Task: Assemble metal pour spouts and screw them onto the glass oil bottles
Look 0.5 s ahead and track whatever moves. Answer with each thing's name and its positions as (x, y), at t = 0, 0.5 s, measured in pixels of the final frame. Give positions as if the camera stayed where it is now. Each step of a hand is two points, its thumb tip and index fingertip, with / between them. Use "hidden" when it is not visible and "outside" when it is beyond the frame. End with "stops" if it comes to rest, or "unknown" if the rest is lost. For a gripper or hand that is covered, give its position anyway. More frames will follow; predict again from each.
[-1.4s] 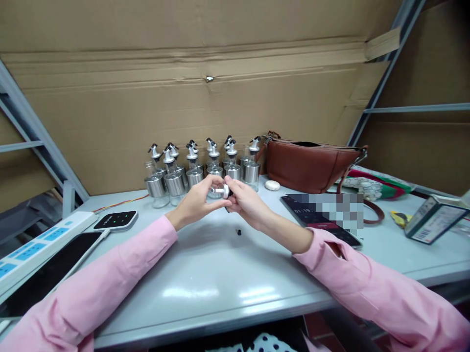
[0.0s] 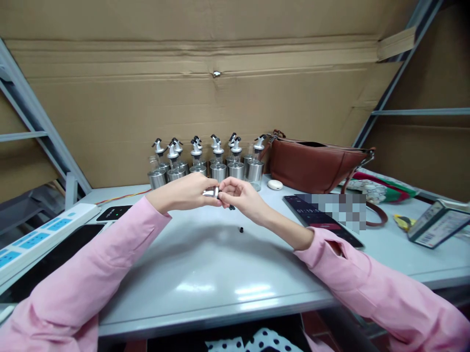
silver metal pour spout: (212, 193) (206, 186)
left hand: (225, 204)/(214, 200) (218, 195)/(199, 197)

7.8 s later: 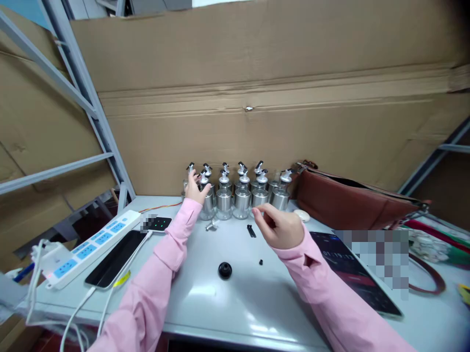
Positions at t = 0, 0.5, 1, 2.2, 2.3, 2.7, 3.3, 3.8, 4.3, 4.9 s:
glass oil bottle with steel sleeve: (208, 202) (208, 186) (261, 236) (252, 226) (252, 224) (213, 193) (207, 199) stops
silver metal pour spout: (203, 179) (191, 163) (268, 213) (235, 179) (233, 179) (200, 166) (203, 179) (200, 170) (233, 231) (243, 231)
black spout lever cap: (194, 163) (186, 157) (273, 202) (235, 169) (233, 170) (201, 159) (205, 175) (199, 163) (240, 228) (251, 225)
left hand: (210, 183)/(196, 168) (214, 156)/(198, 156) (316, 246)/(279, 227) (251, 188)/(239, 179) (250, 189)/(237, 180) (211, 169)/(205, 163) (210, 184)/(209, 178) (212, 173)/(209, 170) (237, 231)/(232, 225) (248, 233)/(242, 228)
right hand: (255, 208)/(255, 214) (247, 219)/(247, 212) (240, 230)/(238, 218) (264, 213)/(231, 225) (266, 212)/(232, 223) (270, 203)/(258, 200) (265, 210)/(262, 201) (254, 210)/(253, 203) (247, 229)/(239, 225) (244, 231)/(245, 219)

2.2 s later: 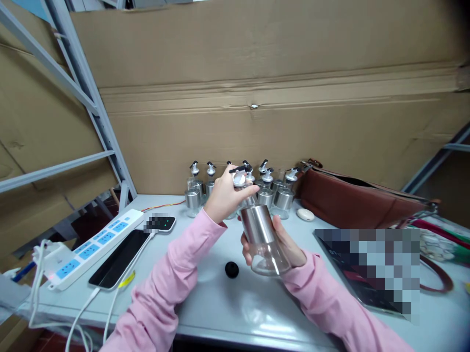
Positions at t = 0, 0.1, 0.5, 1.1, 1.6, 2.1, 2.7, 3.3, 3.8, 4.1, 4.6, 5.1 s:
glass oil bottle with steel sleeve: (258, 227) (259, 224) (217, 193) (210, 199) (214, 201) stops
silver metal pour spout: (239, 179) (237, 179) (203, 166) (206, 179) (204, 170) (238, 232) (247, 232) (244, 237) (244, 239) (246, 238) (235, 230) (236, 231)
black spout lever cap: (239, 169) (237, 170) (204, 159) (207, 175) (202, 162) (244, 228) (255, 226) (250, 230) (251, 230) (256, 229) (267, 232) (261, 232)
black ribbed spout stopper: hidden hidden hidden hidden hidden hidden hidden (241, 245) (241, 245) (242, 245) (233, 237) (232, 238)
left hand: (260, 188)/(247, 178) (259, 188)/(245, 180) (217, 169)/(211, 162) (214, 184)/(213, 178) (219, 173)/(215, 169) (243, 232)/(238, 225) (256, 234)/(249, 228) (248, 243)/(244, 241) (248, 241)/(243, 245) (251, 240)/(246, 242) (243, 232)/(237, 233) (244, 232)/(237, 235)
right hand: (275, 214)/(239, 226) (277, 212)/(240, 224) (279, 203)/(265, 200) (274, 210)/(269, 201) (262, 211)/(261, 204) (255, 229)/(246, 226) (251, 231)/(252, 219) (245, 238)/(250, 228) (246, 236)/(255, 235) (260, 219)/(264, 232) (272, 230)/(266, 232) (273, 236)/(260, 233)

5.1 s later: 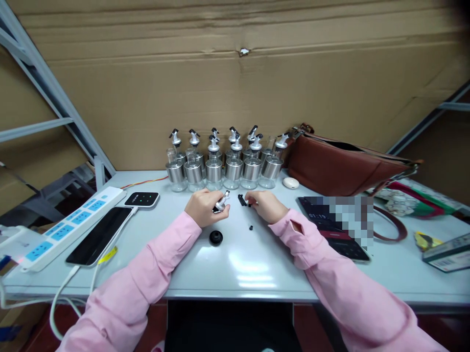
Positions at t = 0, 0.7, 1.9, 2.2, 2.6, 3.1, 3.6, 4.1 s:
left hand: (227, 203)/(221, 206) (229, 206)/(222, 208) (230, 207)/(222, 209) (229, 208)/(223, 208) (229, 205)/(228, 203) (228, 205)/(233, 202) stops
right hand: (258, 205)/(245, 202) (256, 205)/(241, 202) (250, 202)/(241, 198) (249, 205)/(238, 201) (238, 198)/(232, 197) (235, 203)/(233, 204) (235, 207)/(235, 208) (235, 205)/(233, 209)

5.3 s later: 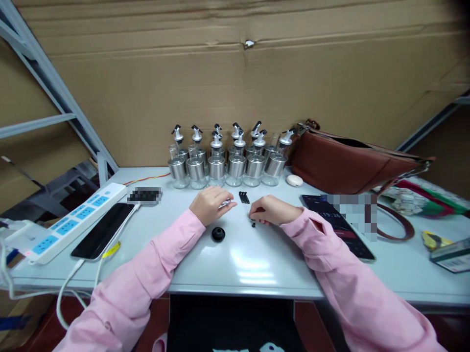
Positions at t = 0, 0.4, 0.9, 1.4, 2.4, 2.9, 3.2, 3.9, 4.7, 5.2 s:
silver metal pour spout: (225, 203) (225, 202) (226, 196) (232, 202) (235, 197) (231, 196) (232, 195) (227, 204) (226, 210) (221, 208)
black ribbed spout stopper: hidden hidden hidden hidden (246, 198) (241, 195) (239, 193) (233, 203) (238, 210) (234, 211)
left hand: (238, 204)/(231, 201) (237, 202)/(229, 201) (223, 205)/(231, 195) (238, 208)/(242, 188) (234, 202)/(239, 187) (232, 199)/(237, 187) (241, 203)/(238, 188) (239, 211)/(235, 198) (237, 220)/(234, 207) (234, 221)/(227, 206)
right hand: (253, 217)/(254, 222) (247, 224)/(255, 225) (241, 204)/(243, 205) (236, 205)/(236, 199) (237, 204)/(236, 189) (236, 202)/(241, 192) (236, 195)/(238, 192) (232, 198)/(236, 202) (234, 216)/(243, 210) (235, 218)/(240, 222)

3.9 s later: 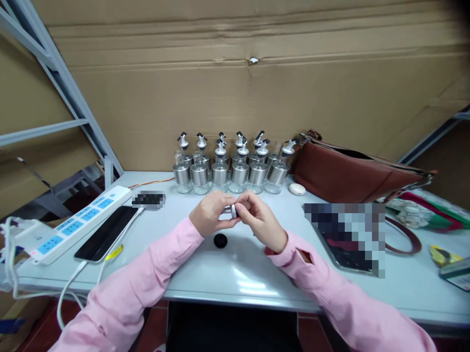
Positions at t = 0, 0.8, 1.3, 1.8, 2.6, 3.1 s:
left hand: (242, 218)/(239, 205) (241, 227)/(238, 213) (238, 228)/(232, 212) (234, 224)/(229, 213) (231, 211)/(227, 212) (231, 212)/(228, 210)
right hand: (236, 205)/(240, 209) (238, 222)/(247, 217) (239, 225)/(244, 229) (238, 222)/(233, 225) (238, 219)/(230, 220) (242, 217)/(236, 220)

